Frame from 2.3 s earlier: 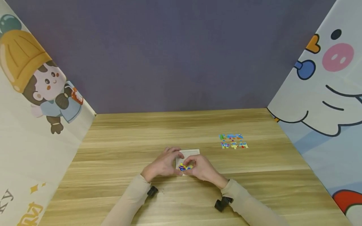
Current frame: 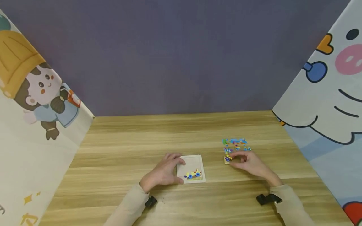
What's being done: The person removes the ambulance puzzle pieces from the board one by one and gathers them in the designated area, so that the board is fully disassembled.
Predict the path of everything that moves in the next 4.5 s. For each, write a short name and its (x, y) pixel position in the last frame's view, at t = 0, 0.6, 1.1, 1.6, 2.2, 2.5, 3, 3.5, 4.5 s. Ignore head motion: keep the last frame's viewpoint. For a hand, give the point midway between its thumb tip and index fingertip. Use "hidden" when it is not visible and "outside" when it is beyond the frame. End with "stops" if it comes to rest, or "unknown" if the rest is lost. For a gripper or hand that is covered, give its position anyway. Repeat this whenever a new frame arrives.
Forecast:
right hand: (232, 163) (236, 162) (236, 162) (234, 162) (227, 165) (222, 167) (211, 170) (198, 175) (195, 178)

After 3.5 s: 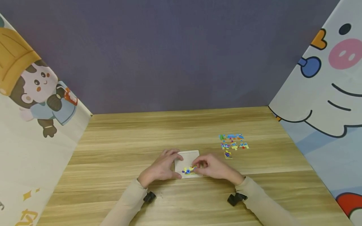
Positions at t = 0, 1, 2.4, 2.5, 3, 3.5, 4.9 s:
yellow puzzle piece with blue wheel: (188, 171) (188, 170) (192, 167) (193, 167) (202, 164) (209, 161) (232, 153)
right hand: (195, 171) (192, 173) (195, 169) (197, 168) (206, 165) (213, 162) (237, 151)

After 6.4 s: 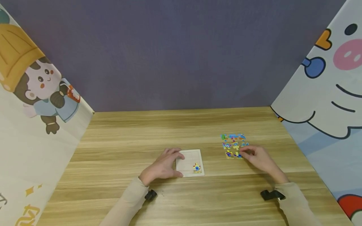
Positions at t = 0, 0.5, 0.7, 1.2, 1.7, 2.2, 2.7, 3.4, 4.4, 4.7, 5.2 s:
yellow corner puzzle piece with wheel and red spot: (197, 168) (197, 168) (197, 168) (197, 168) (197, 168) (196, 168) (197, 167) (195, 167) (205, 163) (212, 161) (225, 157)
right hand: (242, 153) (229, 158) (223, 159) (212, 163) (202, 165) (198, 170) (197, 171) (196, 171) (205, 165) (213, 163) (227, 157)

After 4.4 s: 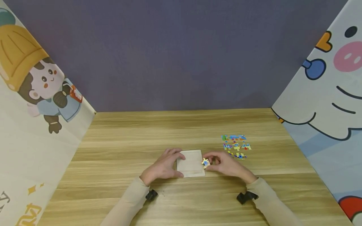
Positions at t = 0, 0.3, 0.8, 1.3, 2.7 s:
yellow corner puzzle piece with wheel and red spot: (206, 163) (213, 161) (226, 157) (237, 154) (252, 148)
left hand: (185, 169) (185, 169) (185, 170) (185, 169) (191, 165)
right hand: (206, 166) (214, 163) (228, 158) (239, 155) (255, 148)

